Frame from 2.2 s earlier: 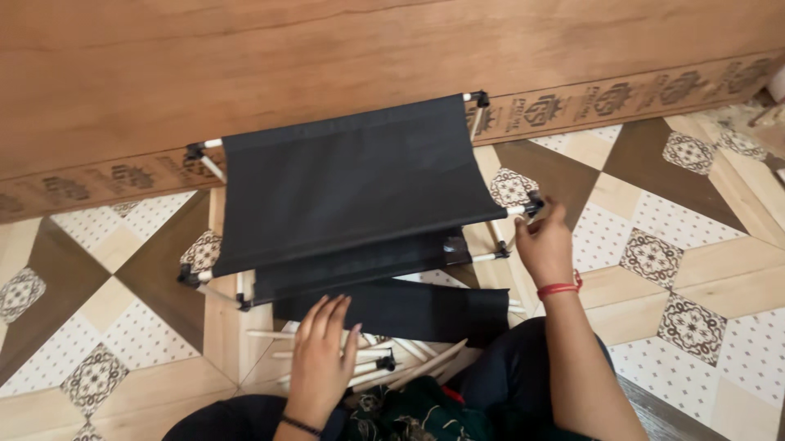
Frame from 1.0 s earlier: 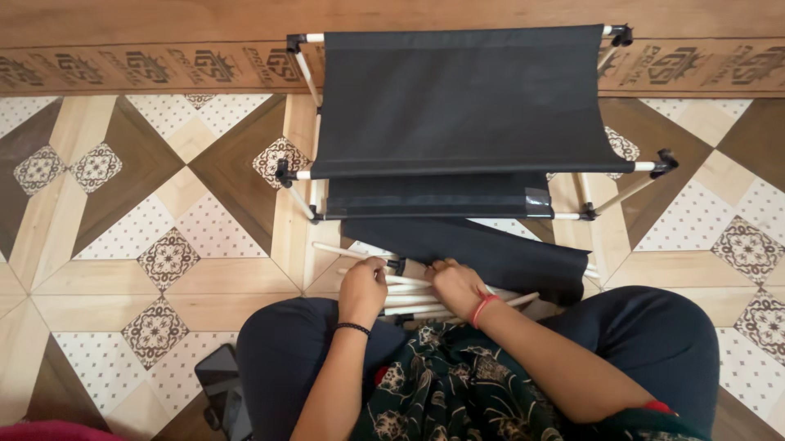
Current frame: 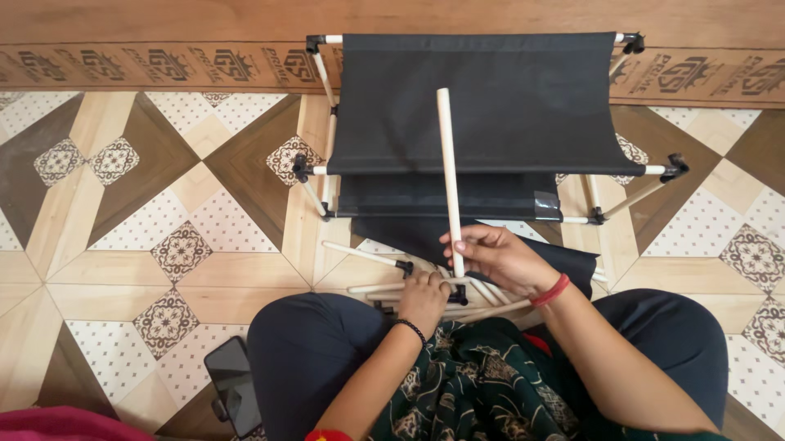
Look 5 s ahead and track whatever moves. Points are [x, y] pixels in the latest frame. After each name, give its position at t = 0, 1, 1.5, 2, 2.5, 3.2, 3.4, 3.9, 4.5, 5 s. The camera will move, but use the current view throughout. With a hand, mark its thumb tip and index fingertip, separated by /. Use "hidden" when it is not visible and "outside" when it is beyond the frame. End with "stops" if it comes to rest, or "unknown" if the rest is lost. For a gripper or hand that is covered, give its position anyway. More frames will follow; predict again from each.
white plastic rod: [450, 181] [452, 240] [448, 239] [445, 235] [442, 239] [412, 217] [402, 222] [369, 213] [333, 67] [308, 86]
left hand: [440, 295]/[440, 288] [455, 308]/[452, 307] [463, 307]/[462, 304] [453, 300]/[451, 297] [449, 302]/[449, 298] [373, 234]/[380, 222] [362, 233]/[376, 221] [288, 215]/[296, 208] [286, 170]/[291, 171] [288, 175]/[299, 176]
right hand: [461, 245]/[445, 241] [487, 257]/[486, 250] [487, 255]/[486, 250] [485, 257]/[483, 248] [482, 257]/[481, 248] [440, 267]/[429, 260] [424, 275]/[412, 268] [377, 267]/[367, 261] [308, 99]/[310, 107] [294, 118]/[296, 123]

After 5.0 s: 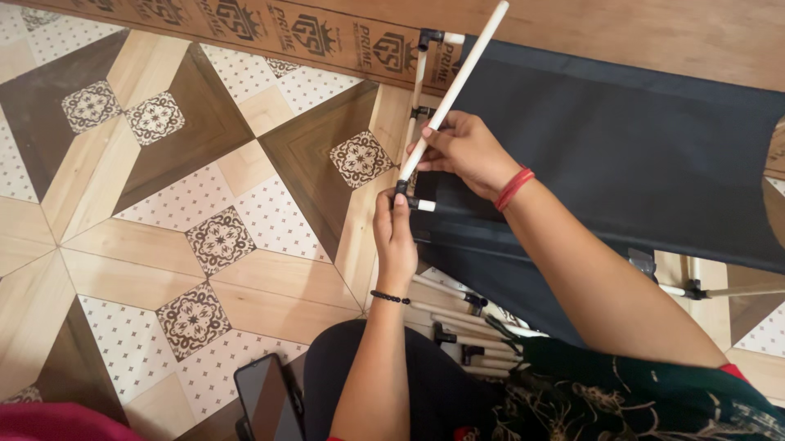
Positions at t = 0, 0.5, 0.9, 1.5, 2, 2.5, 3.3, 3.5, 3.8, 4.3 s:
white plastic rod: [454, 92] [437, 94] [436, 95] [422, 104] [422, 109] [424, 117] [416, 111] [415, 114] stops
left hand: [399, 196]/[407, 197] [400, 199]/[410, 199] [399, 199]/[409, 198] [403, 201]/[413, 198] [404, 202]/[411, 197] [407, 174]/[396, 166] [414, 133]/[413, 123] [414, 132]/[413, 123] [415, 133]/[410, 121] [412, 144]/[405, 127]
right hand: [426, 127]/[421, 132] [418, 130]/[409, 131] [416, 136]/[408, 136] [415, 142]/[405, 143] [413, 147]/[405, 147] [473, 86]/[475, 81] [464, 48]/[458, 38] [461, 52]/[451, 42] [462, 49]/[450, 39] [460, 43]/[450, 36]

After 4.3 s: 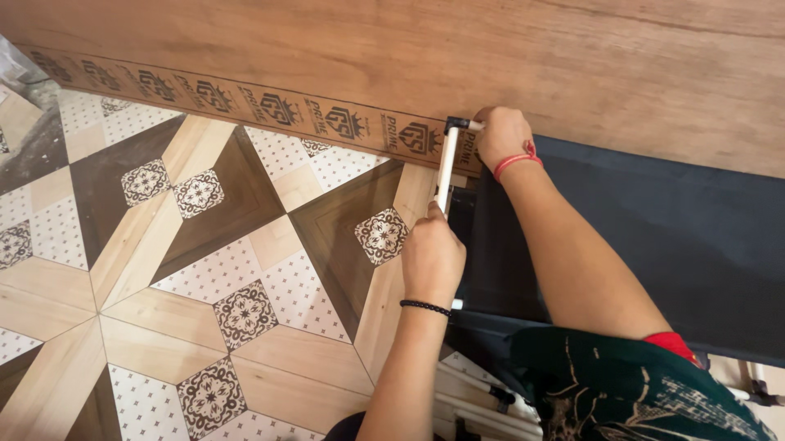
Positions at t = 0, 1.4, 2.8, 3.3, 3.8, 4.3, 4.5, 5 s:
white plastic rod: [442, 200] [437, 203] [438, 218] [444, 201] [445, 212] [454, 210] stops
left hand: [439, 226]/[433, 208] [438, 213]/[448, 208] [460, 194]/[454, 201] [462, 309]/[447, 297] [460, 293]/[449, 322] [456, 291]/[452, 318] [456, 287]/[455, 311] [465, 285]/[469, 307]
right hand: [486, 127]/[476, 120] [486, 143]/[470, 122] [482, 152]/[458, 125] [453, 170]/[458, 167] [446, 160]/[441, 188] [450, 168]/[443, 193] [451, 164]/[447, 190] [463, 167]/[453, 190]

